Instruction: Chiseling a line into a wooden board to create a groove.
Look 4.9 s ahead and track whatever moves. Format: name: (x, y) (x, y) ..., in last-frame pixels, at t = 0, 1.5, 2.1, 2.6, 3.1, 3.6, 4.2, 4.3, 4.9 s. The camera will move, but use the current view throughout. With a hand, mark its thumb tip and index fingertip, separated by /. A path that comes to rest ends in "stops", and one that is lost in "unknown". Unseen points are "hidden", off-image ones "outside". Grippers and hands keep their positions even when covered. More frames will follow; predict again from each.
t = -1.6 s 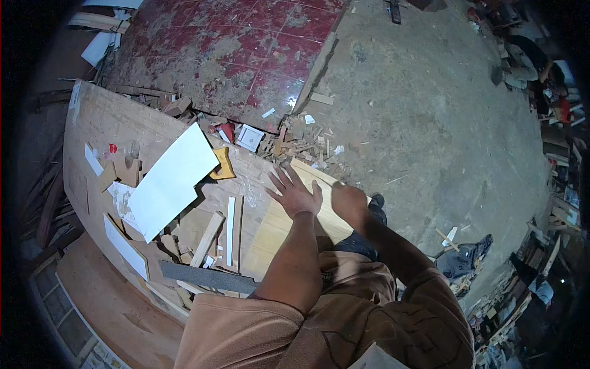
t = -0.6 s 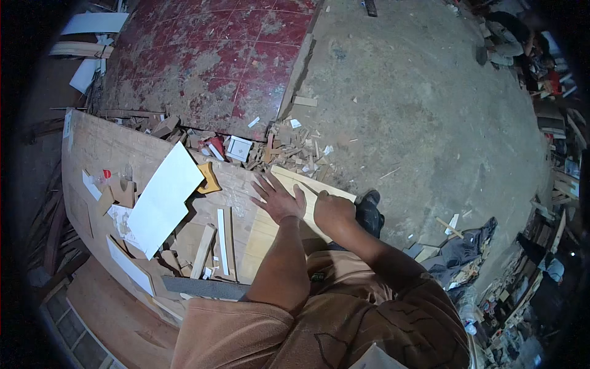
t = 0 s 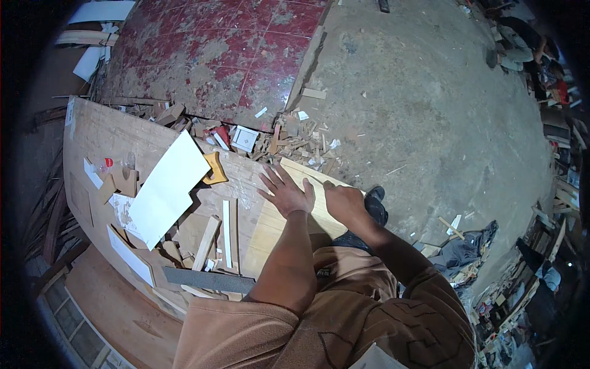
black-handled chisel: (324, 184) (284, 169) (284, 169) (307, 176) (328, 183) (335, 190) (339, 193) (340, 186) (329, 184)
right hand: (331, 195)/(332, 189) (324, 195)/(320, 169) (328, 172)/(333, 147) (273, 178)/(275, 172) (331, 191)/(333, 189) (340, 197)/(342, 198) (343, 199)/(344, 202) (344, 195)/(346, 198) (334, 194)/(336, 194)

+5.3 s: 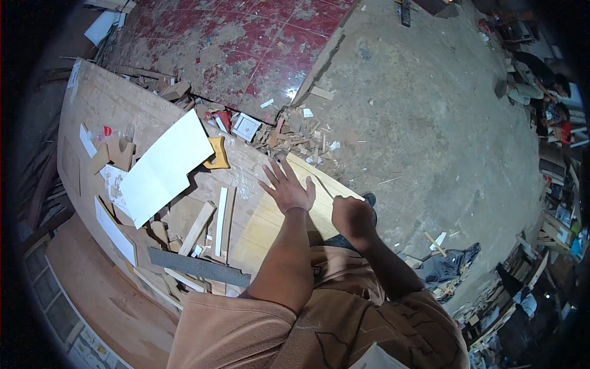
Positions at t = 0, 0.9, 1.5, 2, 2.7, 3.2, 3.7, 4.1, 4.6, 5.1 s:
black-handled chisel: (332, 196) (346, 203) (336, 194) (347, 200) (326, 182) (328, 186) (327, 186) (339, 199) (336, 199) (339, 203)
right hand: (338, 205)/(340, 207) (348, 211)/(350, 212) (340, 205)/(341, 203) (348, 208)/(351, 208) (332, 194)/(334, 193) (334, 197)/(336, 197) (331, 195)/(333, 195) (342, 207)/(344, 207) (340, 208)/(342, 209) (345, 210)/(347, 212)

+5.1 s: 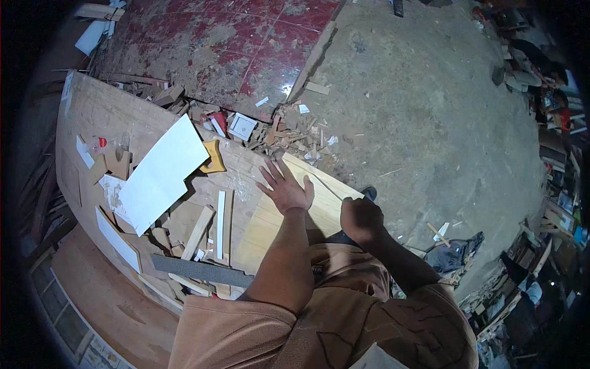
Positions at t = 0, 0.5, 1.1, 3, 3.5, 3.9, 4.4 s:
black-handled chisel: (340, 199) (344, 200) (342, 199) (332, 182) (322, 176) (346, 195) (351, 202)
right hand: (346, 207)/(348, 209) (349, 207)/(349, 206) (351, 211)/(352, 206) (340, 192)/(342, 191) (330, 186)/(329, 186) (354, 204)/(356, 205) (355, 208)/(359, 210)

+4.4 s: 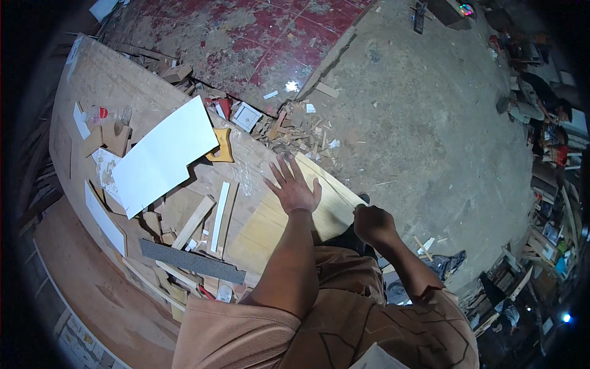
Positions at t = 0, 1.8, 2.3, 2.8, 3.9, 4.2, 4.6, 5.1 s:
black-handled chisel: (354, 208) (344, 196) (357, 203) (331, 184) (331, 181) (343, 195) (358, 211) (353, 207)
right hand: (357, 216)/(360, 218) (346, 208)/(350, 209) (360, 215)/(361, 217) (335, 196)/(336, 197) (338, 195)/(341, 196) (345, 206)/(346, 205) (360, 216)/(363, 220) (357, 217)/(358, 217)

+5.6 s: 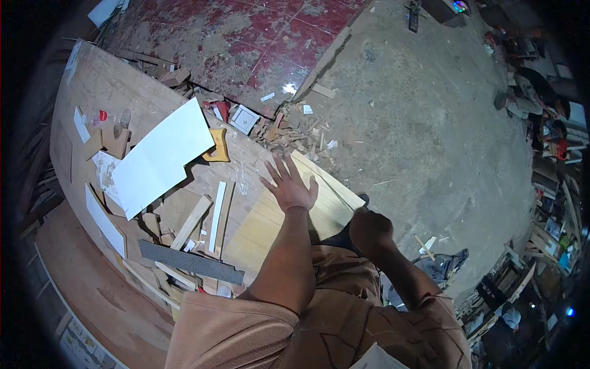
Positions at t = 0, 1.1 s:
black-handled chisel: (353, 209) (334, 191)
right hand: (356, 218)/(358, 218) (330, 182)/(337, 183)

